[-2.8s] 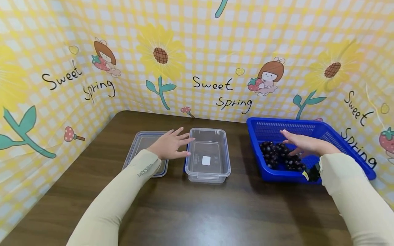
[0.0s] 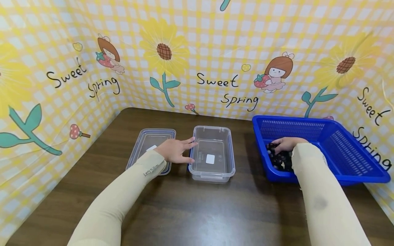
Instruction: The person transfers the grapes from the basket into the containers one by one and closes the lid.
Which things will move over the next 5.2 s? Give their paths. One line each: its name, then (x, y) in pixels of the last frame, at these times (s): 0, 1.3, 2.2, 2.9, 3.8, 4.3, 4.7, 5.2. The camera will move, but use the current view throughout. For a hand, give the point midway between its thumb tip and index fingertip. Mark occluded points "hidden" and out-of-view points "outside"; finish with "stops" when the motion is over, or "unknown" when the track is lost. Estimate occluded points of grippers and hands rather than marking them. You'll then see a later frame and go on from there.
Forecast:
bunch of dark grapes: (278, 156) (285, 141) (272, 134) (239, 131) (207, 147) (206, 155) stops
right hand: (265, 150) (273, 130) (261, 121) (229, 119) (202, 135) (201, 145) (200, 145) (197, 141)

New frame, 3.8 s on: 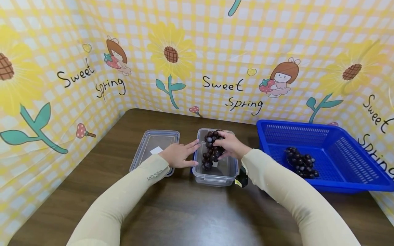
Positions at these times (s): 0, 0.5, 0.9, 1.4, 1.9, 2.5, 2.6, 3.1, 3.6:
bunch of dark grapes: (212, 150) (210, 157) (209, 157) (207, 157) (212, 160) stops
right hand: (207, 138) (205, 147) (204, 147) (201, 143) (204, 149) (216, 144) (220, 143) (245, 137) (276, 134)

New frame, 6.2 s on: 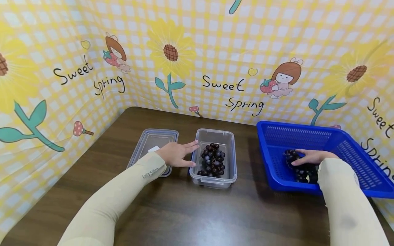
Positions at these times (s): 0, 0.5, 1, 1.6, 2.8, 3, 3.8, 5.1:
bunch of dark grapes: (301, 166) hidden hidden (294, 160) (288, 145) (292, 140) (280, 136) (227, 147)

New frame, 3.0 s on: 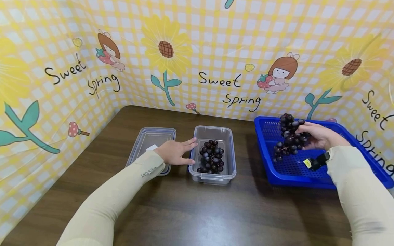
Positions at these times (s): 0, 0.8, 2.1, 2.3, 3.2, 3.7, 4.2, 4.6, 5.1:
bunch of dark grapes: (290, 137) (279, 132) (226, 143) (223, 143) (218, 150) (216, 150) (219, 151) (219, 150) (219, 155)
right hand: (286, 129) (272, 123) (223, 130) (220, 130) (216, 140) (213, 142) (222, 141) (222, 148) (220, 146)

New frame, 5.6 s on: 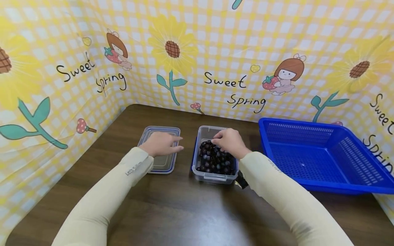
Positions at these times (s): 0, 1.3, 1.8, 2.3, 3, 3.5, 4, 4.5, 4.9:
clear plastic lid with blue seal: (158, 150) (158, 150) (156, 150) (156, 150) (155, 150) (154, 143) (175, 134) (205, 131) (215, 133)
left hand: (176, 144) (131, 139) unknown
right hand: (205, 141) (165, 157) (166, 163) (168, 166) (170, 166) (169, 159) (189, 151) (220, 137) (229, 130)

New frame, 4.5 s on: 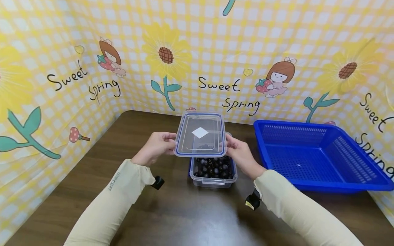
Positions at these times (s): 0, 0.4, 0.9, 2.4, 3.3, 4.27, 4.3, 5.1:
clear plastic lid with blue seal: (201, 135) (211, 137) (212, 130) (216, 124) (212, 142) (213, 152) stops
left hand: (170, 140) (179, 140) (179, 128) (189, 118) (189, 134) (190, 146) stops
right hand: (216, 140) (224, 133) (230, 128) (231, 123) (224, 145) (223, 153) stops

